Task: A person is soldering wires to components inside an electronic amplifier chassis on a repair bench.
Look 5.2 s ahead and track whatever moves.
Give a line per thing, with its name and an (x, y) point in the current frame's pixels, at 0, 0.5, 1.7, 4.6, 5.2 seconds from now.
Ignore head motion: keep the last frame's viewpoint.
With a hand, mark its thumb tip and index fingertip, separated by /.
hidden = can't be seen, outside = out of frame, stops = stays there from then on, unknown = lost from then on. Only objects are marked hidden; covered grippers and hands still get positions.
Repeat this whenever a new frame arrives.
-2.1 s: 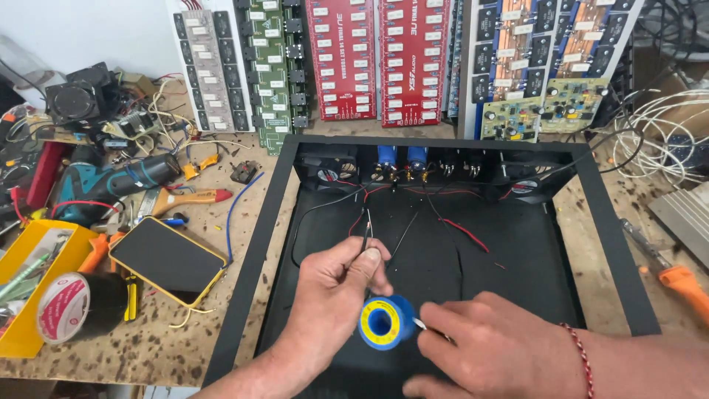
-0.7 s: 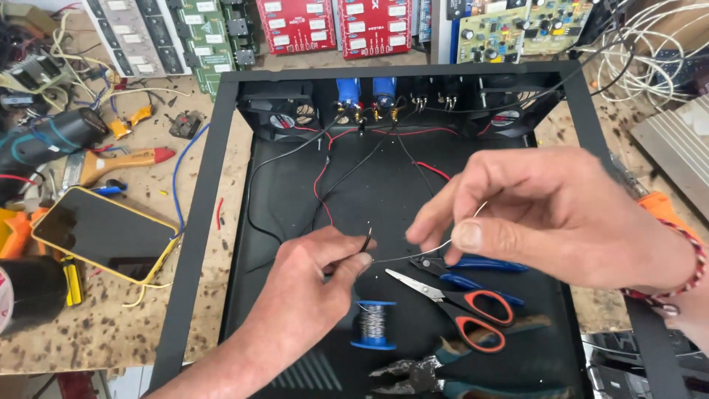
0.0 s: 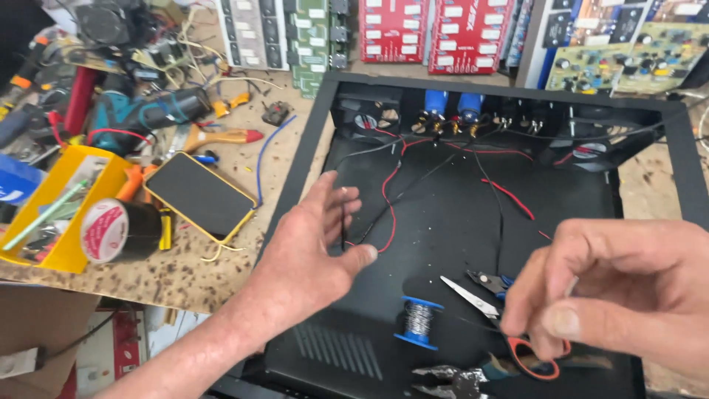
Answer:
piece of solder wire: (496, 329) (435, 306) (288, 274) (247, 194) (261, 199)
joined black wires: (360, 239) (360, 239) (312, 222) (326, 217) (326, 217)
left hand: (374, 255)/(337, 180) (306, 237)/(297, 172) (270, 277)/(296, 258) (239, 212)/(252, 209) (253, 205)/(258, 193)
right hand: (546, 319)/(566, 324) (444, 295)/(460, 313) (330, 221)/(305, 223) (473, 180)/(461, 141) unknown

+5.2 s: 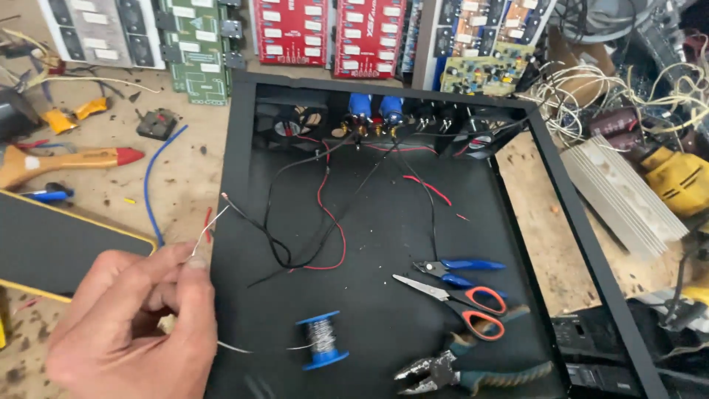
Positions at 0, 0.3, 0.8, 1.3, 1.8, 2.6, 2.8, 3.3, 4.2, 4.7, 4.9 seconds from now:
orange-handled soldering iron: (390, 172) (384, 175) (376, 180) (371, 183) (372, 183) (371, 181) stops
piece of solder wire: (199, 244) (180, 252) (178, 238) (177, 239) (178, 238) (179, 236) (181, 236) (179, 233) (183, 230) (189, 226) (192, 223)
left hand: (188, 254)/(195, 236) (159, 267)/(177, 263) (165, 267)/(169, 296) (162, 266)/(173, 294) (163, 265)/(176, 290) (163, 267)/(172, 294) (166, 265)/(175, 289) (163, 264)/(173, 291) (168, 259)/(183, 278) (175, 254)/(187, 275) (179, 251)/(188, 272)

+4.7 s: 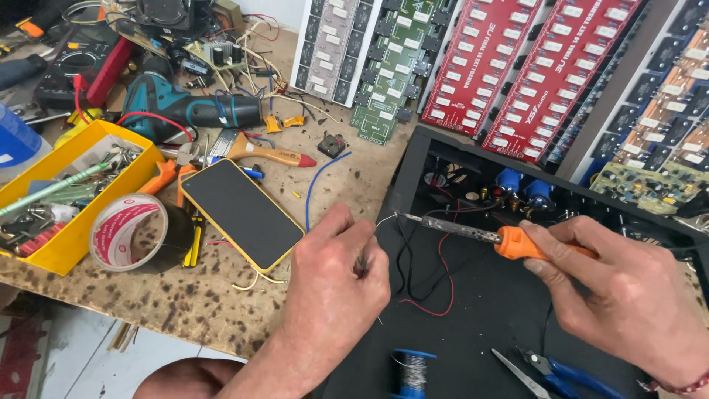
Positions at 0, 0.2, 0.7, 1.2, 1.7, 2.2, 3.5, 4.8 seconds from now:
left hand: (359, 242)/(364, 260) (361, 241)/(363, 259) (362, 241)/(361, 259) (365, 237)/(366, 255) (364, 236)/(365, 255) (364, 235)/(366, 254) (371, 235)/(370, 257) (371, 227)/(380, 213)

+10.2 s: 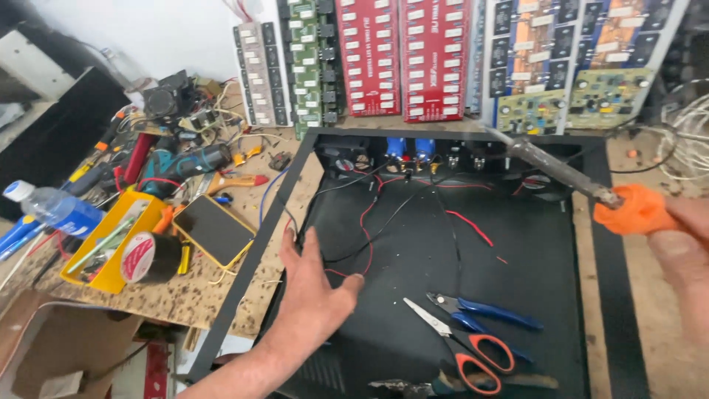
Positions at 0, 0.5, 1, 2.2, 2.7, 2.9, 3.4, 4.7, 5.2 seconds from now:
orange-handled soldering iron: (631, 209) (656, 202) (658, 176) (609, 137) (551, 199) (543, 207) (518, 196) (514, 179) (509, 185)
joined black wires: (297, 235) (393, 218) (411, 194) (406, 176) (397, 171) hidden hidden (414, 174) (416, 176)
left hand: (357, 277)/(308, 234) (396, 239)/(391, 228) (410, 216)/(417, 181) (393, 191)/(398, 196) (393, 150)/(397, 160) (392, 150)/(395, 161) (387, 152)/(383, 161) (403, 181)/(412, 174) (403, 184)/(412, 181)
right hand: (655, 232)/(663, 194) (689, 242)/(694, 198) (683, 203)/(692, 172) (628, 161)/(646, 133) (570, 223)/(575, 182) (559, 234)/(564, 196) (531, 217)/(527, 180) (529, 195)/(525, 160) (525, 204)/(520, 167)

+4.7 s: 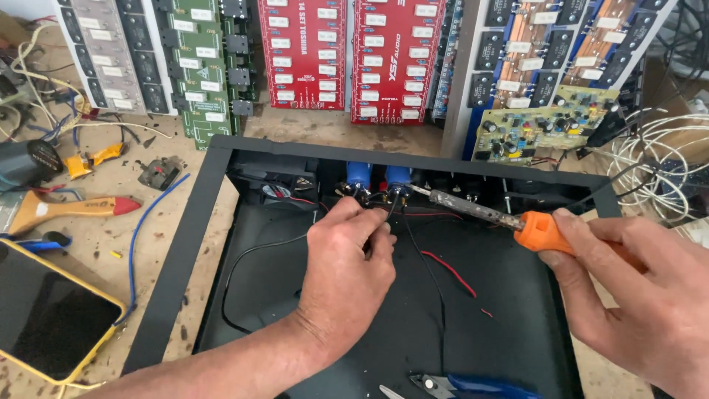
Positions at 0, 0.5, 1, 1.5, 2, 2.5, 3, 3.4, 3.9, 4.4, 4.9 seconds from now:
orange-handled soldering iron: (538, 232) (528, 237) (524, 235) (519, 241) (511, 256) (506, 259) (506, 259) (500, 265) (506, 255) stops
left hand: (383, 225)/(394, 213) (380, 227)/(391, 221) (377, 226)/(389, 234) (377, 225)/(384, 244) (376, 226)/(386, 241) (378, 227)/(387, 234) (368, 243)/(391, 238) (367, 239)/(385, 237) (374, 235)/(389, 205) (374, 234)/(387, 224) (371, 233)/(385, 219)
right hand: (556, 253)/(562, 212) (547, 263)/(548, 218) (539, 258)/(542, 216) (544, 260)/(541, 224) (529, 288)/(538, 242) (552, 284)/(530, 241) (523, 297)/(533, 246) (515, 305)/(528, 252) (521, 302)/(528, 238) (521, 297)/(528, 257) (526, 297)/(524, 250)

